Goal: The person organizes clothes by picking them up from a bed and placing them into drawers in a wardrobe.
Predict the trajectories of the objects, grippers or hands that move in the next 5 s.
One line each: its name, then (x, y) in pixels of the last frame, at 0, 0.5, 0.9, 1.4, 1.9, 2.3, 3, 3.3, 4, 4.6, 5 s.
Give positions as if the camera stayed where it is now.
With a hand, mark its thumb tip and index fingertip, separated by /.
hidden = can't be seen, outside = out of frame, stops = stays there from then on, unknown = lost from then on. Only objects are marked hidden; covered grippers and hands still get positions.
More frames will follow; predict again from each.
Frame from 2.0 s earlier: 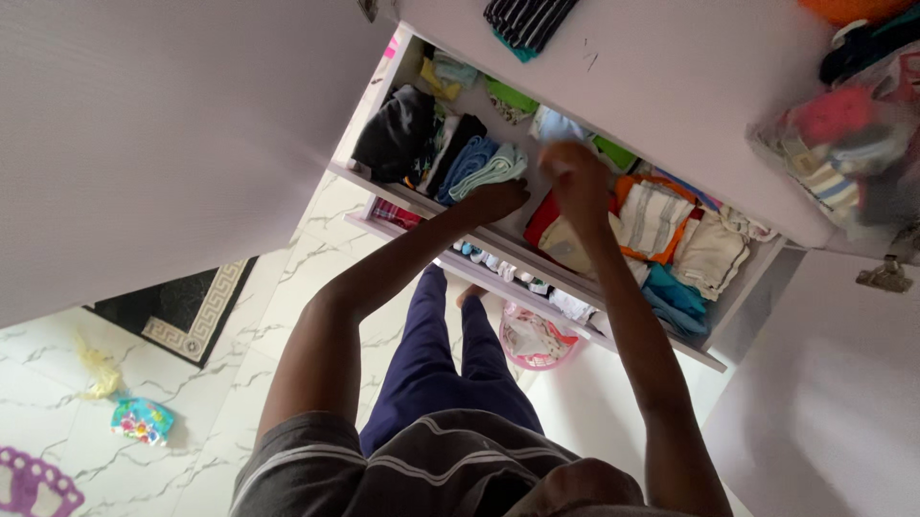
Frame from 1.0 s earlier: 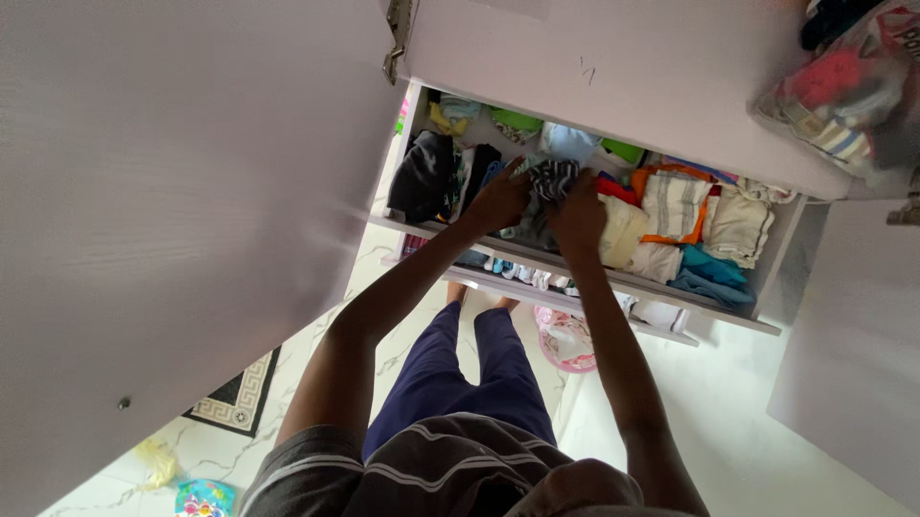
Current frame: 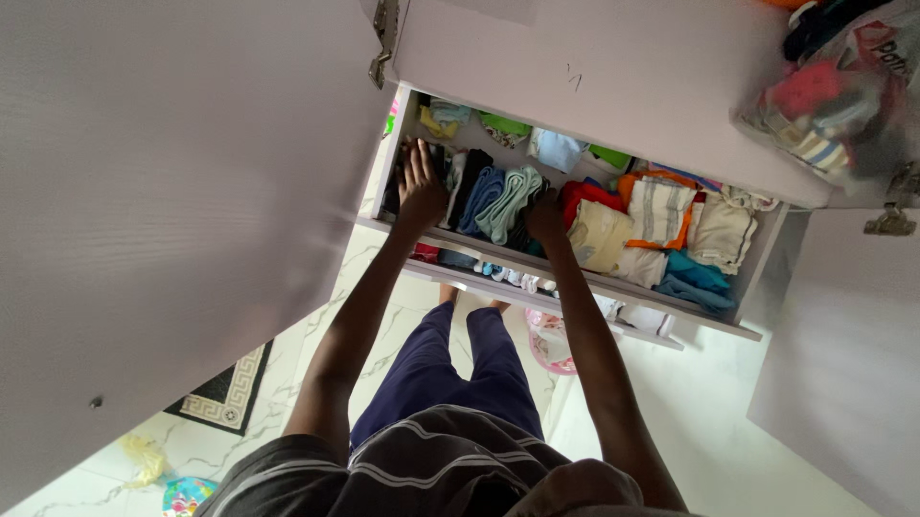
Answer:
dark striped and teal folded clothes: (533, 215) (531, 213) (539, 206) (542, 235) stops
black folded garment: (414, 178) (415, 165) (414, 162) (430, 153) (417, 157) (431, 161) (510, 197) (651, 242) (568, 211) (555, 212) (546, 219)
left hand: (442, 184)/(416, 140) (430, 176)/(404, 148) (399, 152)/(394, 149) (432, 156)/(415, 132) (408, 157)/(403, 154) (431, 172)/(414, 153) (497, 228)/(486, 189) (586, 228)/(598, 224) (549, 229)/(551, 225) (549, 226)/(546, 228) (554, 210)/(554, 187)
right hand: (519, 201)/(545, 186) (513, 210)/(549, 185) (523, 211)/(559, 184) (489, 191)/(490, 176) (450, 169)/(447, 152) (446, 171)/(454, 161) (514, 202)/(524, 190) (663, 249)/(674, 236) (577, 215)/(597, 197) (553, 225)/(553, 226) (582, 195)/(587, 196)

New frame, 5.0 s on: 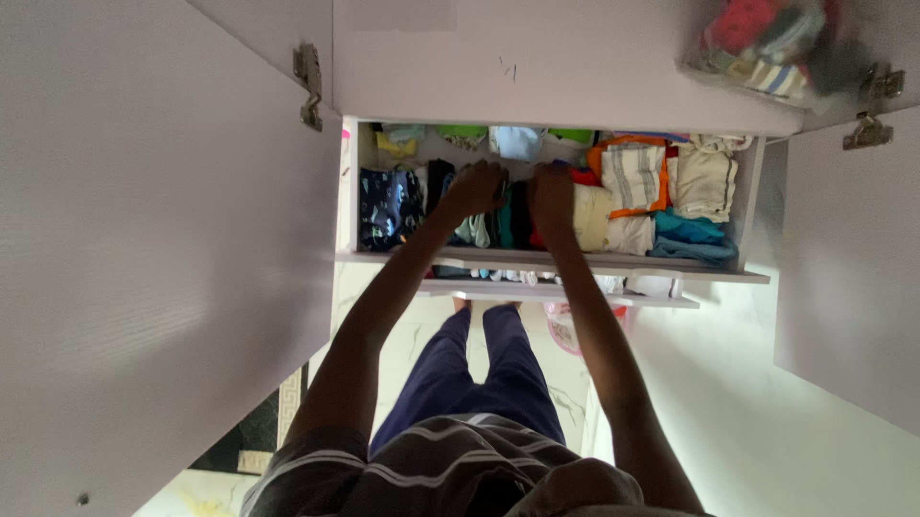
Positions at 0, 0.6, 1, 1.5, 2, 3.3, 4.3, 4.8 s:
left hand: (505, 202)/(502, 180) (490, 199)/(484, 185) (489, 202)/(481, 184) (465, 294)/(452, 295) (339, 495)/(357, 460) outside outside outside
right hand: (531, 184)/(537, 185) (493, 136)/(500, 103) (500, 143)/(508, 114) (515, 321)/(517, 304) (419, 482)/(413, 453) outside outside outside

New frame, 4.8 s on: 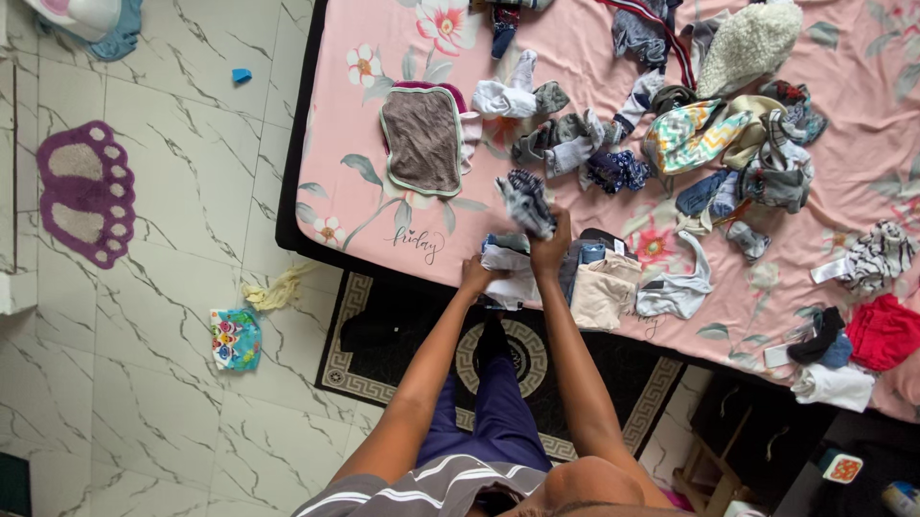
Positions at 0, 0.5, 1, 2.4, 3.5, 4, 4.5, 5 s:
navy striped and grey folded clothes: (526, 204) (536, 293) (684, 480) outside outside outside outside outside
white, navy and mint folded clothes: (506, 270) (520, 319) (611, 447) outside outside outside outside outside
left hand: (514, 275)/(485, 257) (504, 266)/(516, 263) (597, 361)/(594, 336) outside outside outside outside outside
right hand: (528, 224)/(551, 211) (531, 326)/(532, 312) (633, 457)/(658, 436) outside outside outside outside outside

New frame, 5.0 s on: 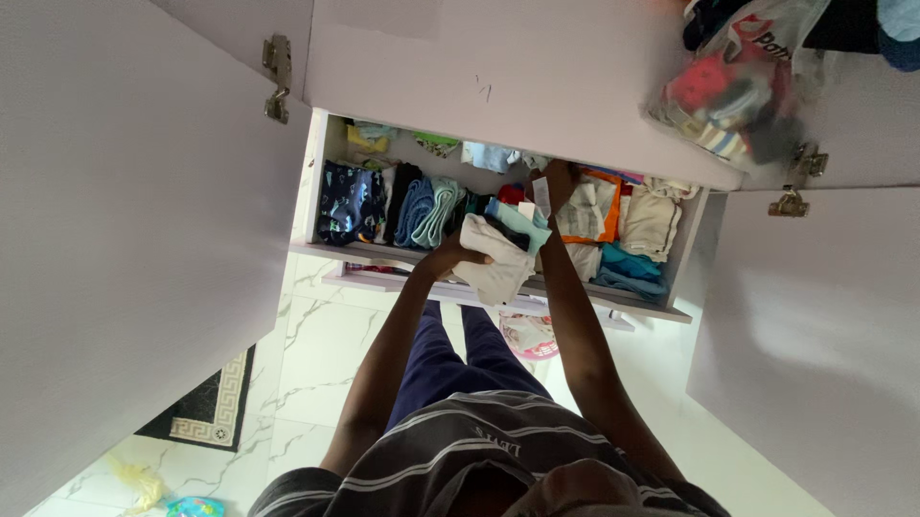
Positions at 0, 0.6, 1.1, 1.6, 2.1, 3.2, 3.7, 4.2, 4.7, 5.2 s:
white, navy and mint folded clothes: (500, 250) (505, 261) (500, 267) (492, 254) (552, 223) (513, 203) (515, 202) (517, 203) (541, 213) (546, 218)
left hand: (483, 261)/(485, 235) (482, 276)/(484, 250) (480, 280)/(482, 251) (473, 275)/(475, 247) (529, 241)/(529, 216) (530, 261)/(522, 240) (488, 189)/(486, 170) (494, 191)/(492, 188) (550, 209)/(541, 186) (549, 234)/(539, 194)
right hand: (532, 175)/(546, 152) (543, 153)/(560, 130) (523, 157)/(535, 130) (523, 192)/(531, 161) (566, 253)/(593, 192) (522, 215)/(524, 178) (528, 229)/(528, 182) (517, 232)/(519, 175) (539, 195)/(541, 178) (545, 177)/(550, 166)

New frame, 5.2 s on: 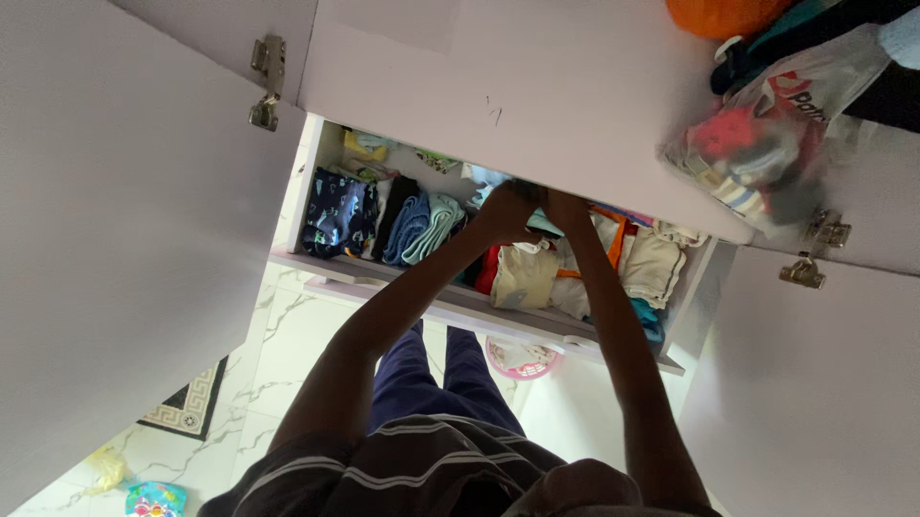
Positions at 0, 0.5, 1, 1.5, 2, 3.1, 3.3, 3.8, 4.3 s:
white, navy and mint folded clothes: (538, 225) (517, 225) (528, 212) (530, 210) (512, 210) hidden hidden hidden hidden
left hand: (538, 241)/(533, 200) (495, 208)/(514, 188) (524, 176)/(537, 147) (534, 171)/(537, 143) (504, 295)/(502, 281) outside outside outside outside
right hand: (541, 185)/(548, 175) (531, 206)/(545, 181) (530, 233)/(546, 187) (530, 231)/(544, 185) (517, 234)/(529, 197) (463, 449)/(437, 435) outside outside outside

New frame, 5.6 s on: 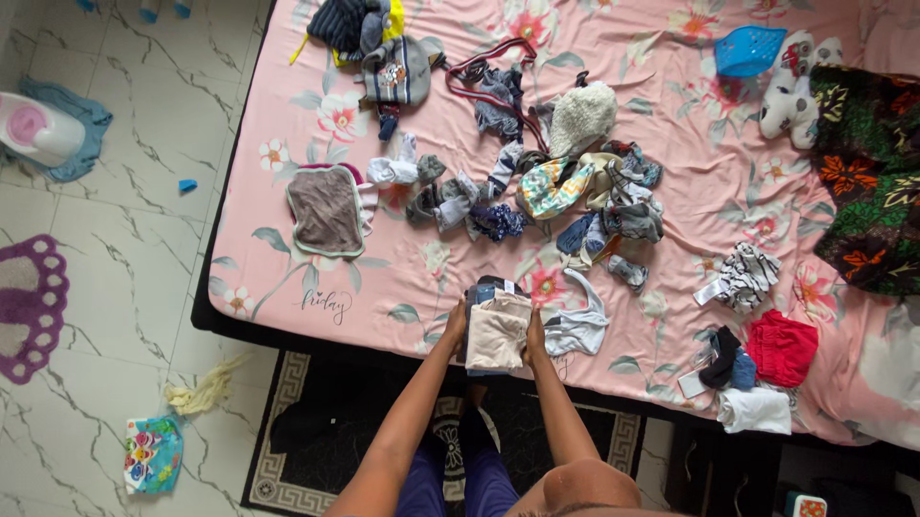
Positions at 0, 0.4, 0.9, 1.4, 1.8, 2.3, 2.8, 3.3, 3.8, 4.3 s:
beige and denim folded clothes: (497, 329) (507, 383) outside outside outside outside outside outside outside outside
left hand: (463, 288)/(480, 299) (479, 333)/(506, 350) (579, 475)/(584, 513) unknown
right hand: (539, 298)/(519, 297) (557, 351)/(521, 351) outside outside outside outside outside outside outside outside

